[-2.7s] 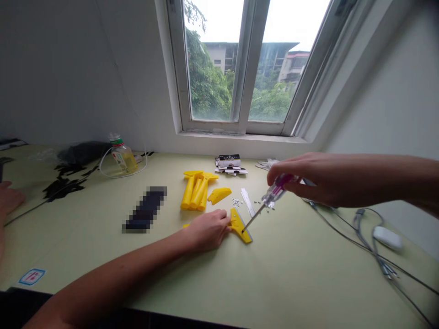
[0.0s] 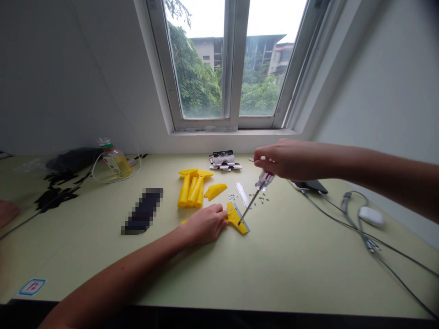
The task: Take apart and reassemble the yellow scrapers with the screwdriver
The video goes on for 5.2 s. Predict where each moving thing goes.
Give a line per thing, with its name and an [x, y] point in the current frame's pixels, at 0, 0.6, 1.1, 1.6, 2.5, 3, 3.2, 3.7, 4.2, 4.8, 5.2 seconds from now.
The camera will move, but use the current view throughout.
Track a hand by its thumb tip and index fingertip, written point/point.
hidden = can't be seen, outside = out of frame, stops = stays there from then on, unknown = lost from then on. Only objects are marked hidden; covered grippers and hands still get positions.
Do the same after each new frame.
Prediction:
purple-handled screwdriver: [259, 189] [259, 188] [267, 175] [264, 168] [283, 162] [294, 158] [297, 158] [293, 150] [236, 191] [233, 189] [231, 194]
small metal screw: [239, 223] [236, 223] [243, 215] [238, 202] [259, 196] hidden hidden hidden hidden hidden hidden
left hand: [228, 223]/[225, 223] [225, 221]/[222, 222] [222, 221]/[219, 221] [221, 222]/[219, 222] [258, 202]/[254, 193] [258, 199]/[261, 200] [261, 194]/[261, 195] [221, 232]/[227, 215] [221, 224]/[225, 218] [225, 219]/[228, 214] [225, 219]/[226, 213]
right hand: [259, 171]/[259, 172] [251, 166]/[256, 163] [276, 150]/[273, 151] [275, 143]/[276, 148] [293, 135]/[293, 142] [306, 129]/[309, 137] [309, 129]/[312, 138] [272, 152]/[280, 151] [233, 198]/[230, 197] [232, 201]/[229, 193] [229, 205]/[225, 205]

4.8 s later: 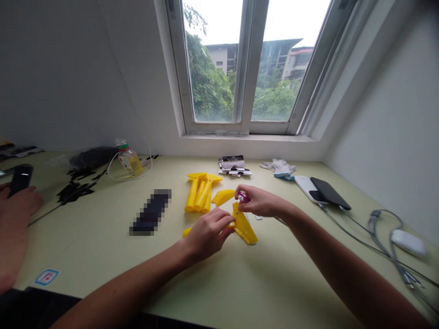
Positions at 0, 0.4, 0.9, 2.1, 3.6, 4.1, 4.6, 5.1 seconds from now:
purple-handled screwdriver: [244, 197] [240, 202] [242, 210] [241, 202] [278, 194] [271, 195] [260, 201] [264, 217]
yellow scraper handle: [218, 228] [218, 228] [217, 230] [216, 224] [206, 222] [208, 223] [193, 205] [200, 191]
left hand: [233, 229]/[237, 223] [233, 229]/[235, 222] [233, 235]/[233, 230] [231, 229]/[229, 218] [222, 213]/[219, 207] [223, 216]/[220, 209] [206, 187]/[203, 182] [208, 176]/[204, 175]
right hand: [242, 210]/[238, 201] [238, 215]/[234, 214] [241, 218]/[245, 220] [236, 209]/[232, 208] [279, 204]/[282, 202] [269, 205]/[270, 204] [258, 210]/[261, 208] [245, 224]/[246, 223]

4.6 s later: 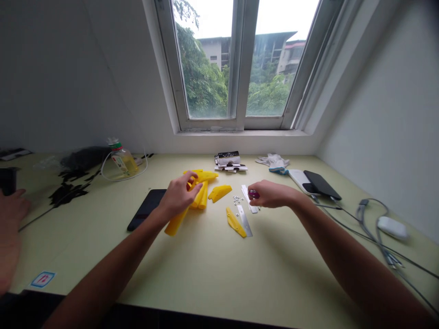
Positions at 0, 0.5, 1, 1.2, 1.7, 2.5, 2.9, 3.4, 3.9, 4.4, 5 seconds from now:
purple-handled screwdriver: [255, 195] [259, 210] [259, 215] [259, 216] [258, 214] [269, 176] [273, 173] [274, 172] [274, 172] [274, 173] [279, 171]
yellow scraper handle: [187, 201] [195, 188] stops
yellow scraper cover plate: [235, 224] [235, 224] [236, 228] [237, 228] [236, 223] [240, 177] [228, 181] [225, 181] [222, 191] stops
left hand: [202, 184]/[198, 179] [204, 173]/[200, 171] [205, 172]/[200, 169] [205, 167]/[199, 163] [221, 165]/[216, 161] [238, 180]/[244, 174] [227, 179]/[227, 176] [225, 179]/[234, 171] [228, 190]/[233, 188] [230, 189]/[232, 189] [230, 254]/[245, 232]
right hand: [253, 203]/[256, 202] [241, 218]/[242, 217] [247, 243]/[223, 216] [250, 247]/[223, 217] [250, 241]/[226, 216] [256, 191]/[249, 172] [257, 182]/[256, 175] [258, 180]/[258, 176] [259, 181]/[259, 177] [259, 181]/[260, 178] [262, 179]/[263, 177]

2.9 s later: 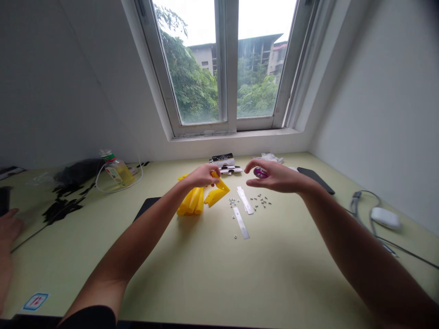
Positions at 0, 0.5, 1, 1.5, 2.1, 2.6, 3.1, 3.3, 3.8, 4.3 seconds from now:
purple-handled screwdriver: [262, 173] [263, 172] [263, 172] [263, 173] [267, 170] [266, 172] [260, 177] [260, 177] [264, 207] [261, 218]
yellow scraper cover plate: [221, 185] [219, 184] [217, 194] [216, 195] stops
left hand: [220, 182]/[220, 179] [218, 182]/[226, 174] [222, 193]/[228, 190] [224, 192]/[227, 191] [226, 258]/[240, 234] [229, 247]/[238, 220] [232, 244]/[238, 216] [232, 243]/[237, 215] [233, 230]/[231, 206] [236, 225]/[233, 203]
right hand: [247, 183]/[247, 176] [248, 181]/[249, 177] [249, 182]/[250, 178] [249, 183]/[251, 179] [251, 180]/[253, 178] [251, 181]/[253, 179] [246, 186]/[250, 184] [245, 187]/[249, 184] [248, 224]/[240, 212] [249, 240]/[238, 219]

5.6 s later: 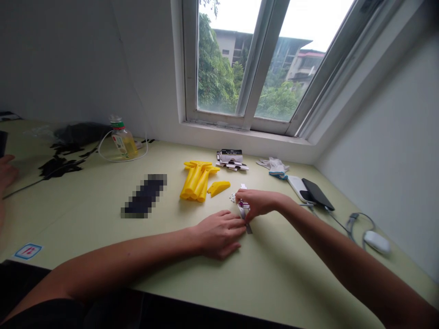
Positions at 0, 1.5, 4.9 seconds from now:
purple-handled screwdriver: [259, 205] [285, 177] [299, 215]
metal scraper blade: [246, 219] [249, 202] [255, 196]
left hand: [240, 248]/[250, 233] [249, 191]/[250, 196] [182, 205]/[191, 200]
right hand: [248, 221]/[241, 207] [268, 184]/[268, 180] [300, 223]/[307, 224]

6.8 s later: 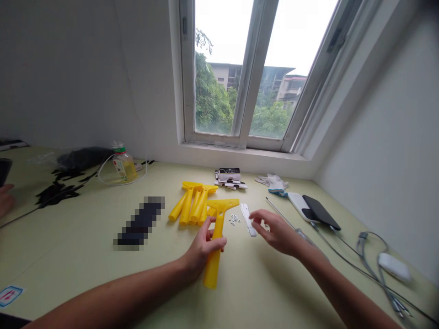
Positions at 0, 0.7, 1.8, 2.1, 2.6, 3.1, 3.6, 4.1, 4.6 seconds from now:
yellow scraper handle: [217, 239] [213, 252] [210, 248] [210, 248] [210, 249] [214, 262] [217, 274] [216, 278] [205, 286]
metal scraper blade: [248, 220] [248, 220] [250, 219] [250, 218] [252, 218] [261, 211] [256, 230] [246, 231] [231, 239]
left hand: [226, 236]/[220, 222] [216, 226]/[221, 232] [214, 222]/[215, 229] [215, 222]/[216, 228] [217, 223]/[216, 227] [225, 236]/[233, 237] [234, 249]/[236, 236] [233, 250]/[234, 239] [228, 234]/[224, 244]
right hand: [255, 222]/[251, 221] [229, 217]/[219, 206] [254, 227]/[247, 206] [250, 229]/[242, 203] [250, 216]/[242, 201] [258, 200]/[251, 189] [229, 217]/[219, 197] [224, 220]/[217, 203] [215, 227]/[210, 212]

